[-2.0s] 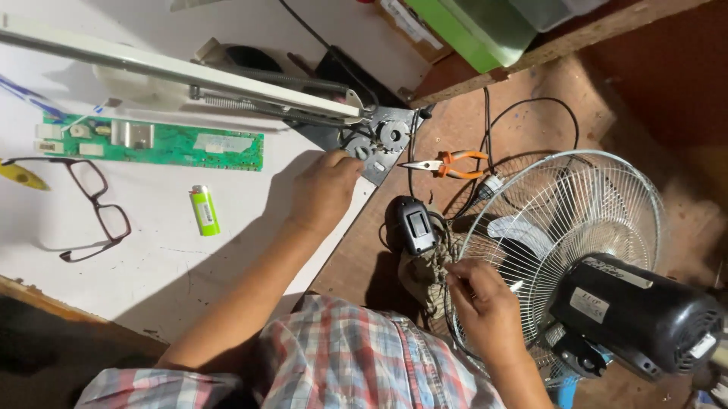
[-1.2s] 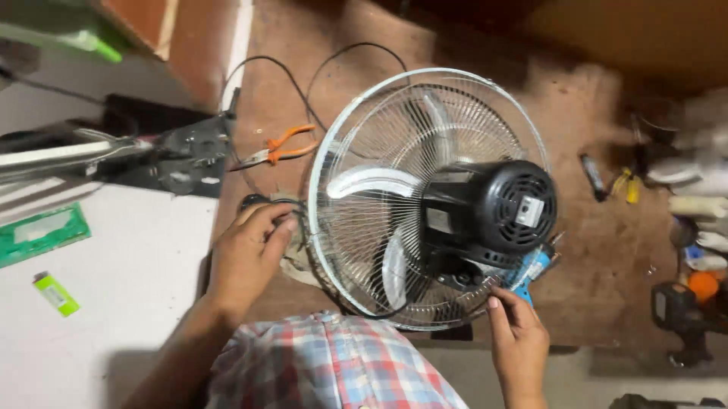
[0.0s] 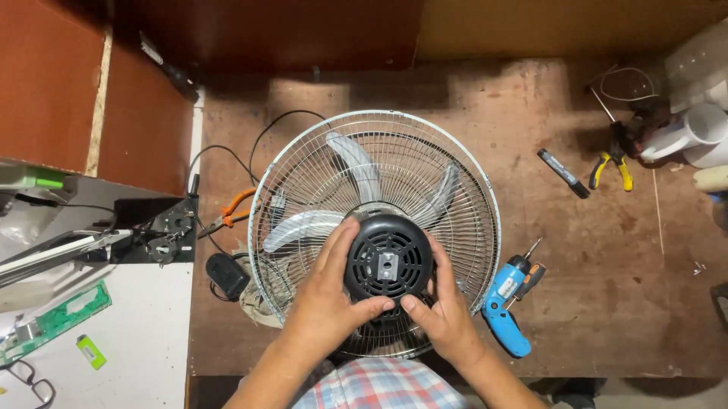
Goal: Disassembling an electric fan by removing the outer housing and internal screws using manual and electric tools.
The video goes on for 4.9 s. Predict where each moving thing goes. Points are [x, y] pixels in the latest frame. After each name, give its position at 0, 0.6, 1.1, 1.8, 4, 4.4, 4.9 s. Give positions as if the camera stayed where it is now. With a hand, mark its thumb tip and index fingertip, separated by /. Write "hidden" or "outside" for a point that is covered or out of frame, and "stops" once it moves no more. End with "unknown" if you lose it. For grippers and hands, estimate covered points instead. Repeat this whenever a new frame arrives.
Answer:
electric fan with wire cage and black motor: [379, 239] [376, 235] [374, 229] [370, 224] [363, 223] stops
left hand: [390, 305]/[355, 223] [395, 299]/[359, 216] [390, 279]/[352, 202] [391, 238]/[356, 167] [189, 229]/[189, 231] [180, 238]/[179, 235] [166, 223]/[164, 225]
right hand: [405, 298]/[426, 236] [407, 289]/[430, 230] [405, 275]/[429, 220] [404, 223]/[431, 171] unknown

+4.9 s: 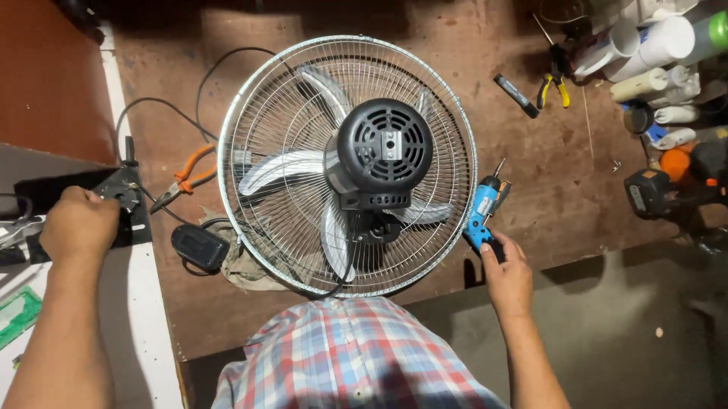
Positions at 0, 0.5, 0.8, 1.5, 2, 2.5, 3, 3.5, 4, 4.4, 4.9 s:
electric fan with wire cage and black motor: [355, 165] [355, 165] [355, 165] [355, 165] [355, 165] [355, 165] [349, 159] [356, 157] [349, 161] [338, 161] [332, 161]
blue electric screwdriver: [482, 214] [481, 209] [512, 212] [482, 293] [480, 284] [499, 258] [566, 216] [533, 231] [544, 243] [521, 195] [494, 175]
left hand: [102, 206]/[98, 210] [138, 214]/[138, 204] [240, 224]/[242, 223] [366, 226]/[370, 230] [370, 224]/[373, 226] [375, 195]/[391, 180] [426, 191]/[391, 107] [413, 218]/[389, 135] [422, 210]/[394, 131] [419, 208]/[392, 122] [424, 200]/[390, 117]
right hand: [486, 247]/[490, 232] [468, 239]/[481, 215] [496, 230]/[523, 213] [513, 346]/[487, 281] [508, 327]/[486, 271] [536, 293]/[498, 259] [599, 258]/[576, 211] [547, 224]/[497, 215] [600, 290]/[566, 209] [535, 245]/[534, 168] [498, 225]/[509, 145]

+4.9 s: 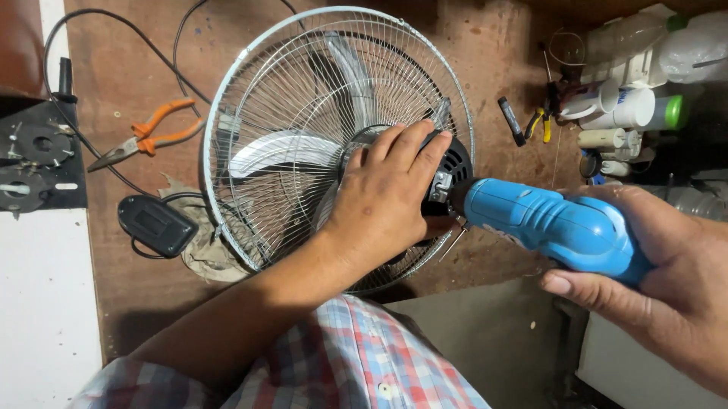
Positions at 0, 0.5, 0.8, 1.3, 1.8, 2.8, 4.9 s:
electric fan with wire cage and black motor: [346, 153] [346, 152] [345, 154] [344, 152] [344, 153] [344, 153] [382, 164]
left hand: [452, 224]/[445, 134] [454, 225]/[445, 132] [451, 225]/[445, 133] [452, 225]/[445, 134] [451, 224]/[443, 134] [449, 222]/[442, 132] [285, 249]/[298, 242]
right hand: [555, 283]/[573, 202] [556, 284]/[572, 209] [554, 282]/[571, 210] [549, 277]/[570, 206] [547, 274]/[568, 208] [542, 279]/[560, 207] unknown

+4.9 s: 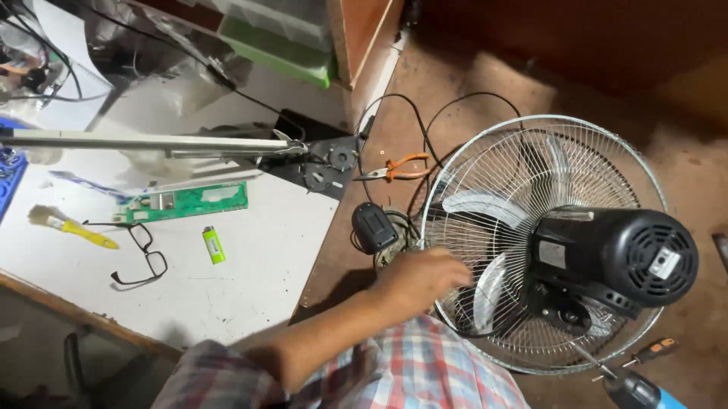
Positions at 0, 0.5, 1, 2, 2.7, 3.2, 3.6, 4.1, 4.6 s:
electric fan with wire cage and black motor: [557, 245] [557, 245] [557, 245] [557, 245] [565, 252] [509, 223] [525, 229] stops
blue electric screwdriver: hidden hidden outside [685, 404] [690, 382] [693, 388] stops
left hand: [463, 276]/[473, 276] [328, 192]/[330, 188] [331, 196]/[329, 189] [555, 307]/[540, 281] [623, 299]/[656, 218] [560, 340]/[534, 296] [548, 324]/[511, 295] [519, 324]/[511, 300] [552, 330]/[533, 305]

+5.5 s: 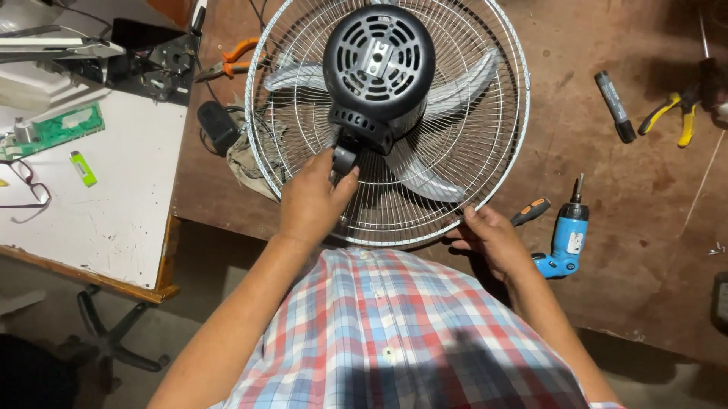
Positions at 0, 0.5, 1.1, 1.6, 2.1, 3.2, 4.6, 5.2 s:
electric fan with wire cage and black motor: [384, 100] [393, 97] [372, 13] outside outside outside outside outside
left hand: [359, 173]/[343, 162] [335, 98]/[295, 42] outside outside outside outside outside outside
right hand: [468, 208]/[460, 209] [463, 197]/[462, 195] [441, 183]/[456, 85] [316, 164]/[309, 44] [261, 112]/outside [250, 109]/[217, 7] [265, 178]/[225, 99] [276, 175]/[242, 129]

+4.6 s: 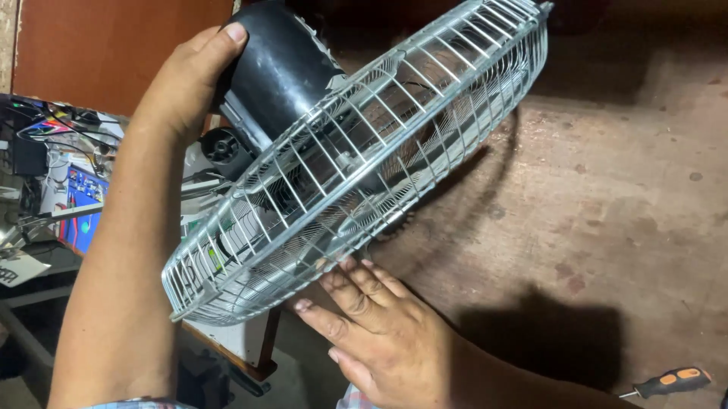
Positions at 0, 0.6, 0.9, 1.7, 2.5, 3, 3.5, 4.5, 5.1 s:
electric fan with wire cage and black motor: [347, 153] [355, 168] [362, 165] [358, 167] [364, 183] [378, 208] [401, 273] [433, 256] [429, 277]
left hand: [241, 30]/[248, 49] [244, 36]/[263, 42] [249, 47]/[261, 56] [251, 41]/[262, 45] [253, 45]/[269, 43] [277, 68]/[280, 57] [341, 154]/[314, 102] [444, 314]/[373, 242] [438, 367]/[387, 305]
right hand: [335, 356]/[300, 306] [345, 358]/[316, 318] [348, 352]/[321, 312] [351, 352]/[323, 303] [362, 363]/[338, 318] outside/[364, 360] outside [528, 369]/[525, 372] [507, 397]/[502, 405]

